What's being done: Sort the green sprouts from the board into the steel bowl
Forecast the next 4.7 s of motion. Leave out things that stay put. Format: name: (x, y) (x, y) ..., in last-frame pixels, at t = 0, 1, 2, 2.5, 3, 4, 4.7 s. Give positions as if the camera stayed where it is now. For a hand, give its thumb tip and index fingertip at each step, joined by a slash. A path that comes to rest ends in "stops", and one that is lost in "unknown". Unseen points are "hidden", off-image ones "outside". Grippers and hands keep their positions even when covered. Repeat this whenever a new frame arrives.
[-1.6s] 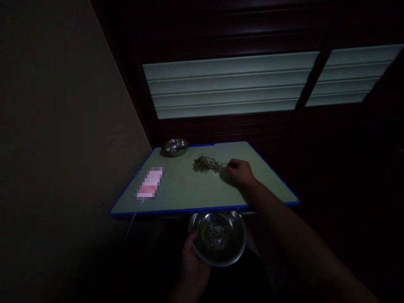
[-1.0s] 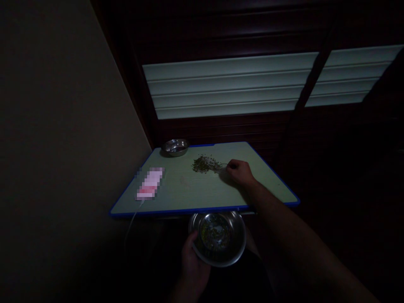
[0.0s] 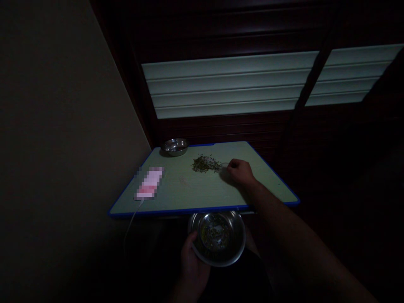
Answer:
clear plastic scraper: (223, 167) (220, 169) (216, 172) (216, 170) (216, 172) (216, 178) (212, 186)
right hand: (229, 168)/(227, 169) (226, 169)/(224, 170) (224, 171)/(224, 174) (225, 171)/(221, 168) (225, 173)/(221, 168) (224, 178)/(220, 174) (219, 187)/(218, 182)

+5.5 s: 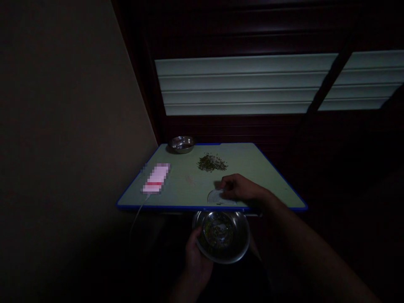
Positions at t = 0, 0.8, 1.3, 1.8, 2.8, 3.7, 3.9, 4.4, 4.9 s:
clear plastic scraper: (216, 196) (216, 198) (215, 184) (217, 172) (223, 168) (230, 165) (230, 165) (228, 166) (225, 169)
right hand: (223, 197)/(221, 192) (222, 200)/(221, 194) (223, 187)/(224, 182) (224, 175)/(226, 172) (229, 170)/(228, 171) (237, 165)/(234, 166) (236, 165)/(233, 166) (234, 166)/(231, 167) (231, 168)/(229, 169)

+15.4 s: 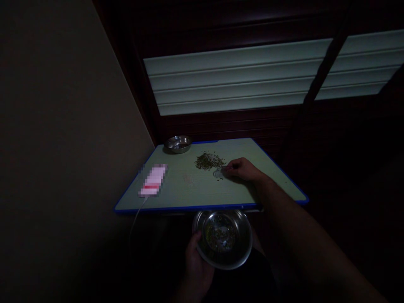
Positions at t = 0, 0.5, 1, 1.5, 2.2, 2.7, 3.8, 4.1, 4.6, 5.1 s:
clear plastic scraper: (220, 172) (219, 173) (218, 175) (219, 175) (218, 175) (216, 181) (223, 184) (220, 189) (217, 197) (212, 182)
right hand: (226, 173)/(226, 172) (225, 175)/(225, 173) (224, 177)/(224, 175) (225, 177)/(226, 175) (223, 177)/(227, 175) (220, 181)/(215, 177) (230, 186)/(231, 183) (227, 190)/(227, 187) (225, 196)/(224, 194) (223, 183)/(223, 180)

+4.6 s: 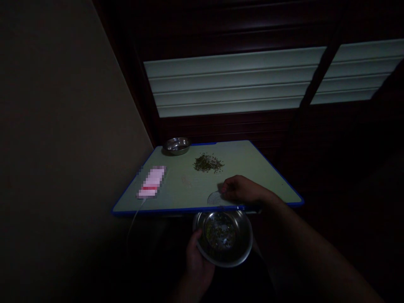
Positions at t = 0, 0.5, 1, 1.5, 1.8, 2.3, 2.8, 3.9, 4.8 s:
clear plastic scraper: (216, 198) (211, 183) (228, 159) (228, 167) (227, 169) (223, 170) (220, 170) (210, 171) (202, 168)
right hand: (224, 198)/(223, 195) (222, 184)/(222, 181) (235, 162)/(233, 160) (234, 165)/(234, 165) (232, 168)/(233, 168) (230, 169)/(231, 169) (226, 170)/(229, 170) (215, 177)/(216, 175) (210, 172)/(212, 171)

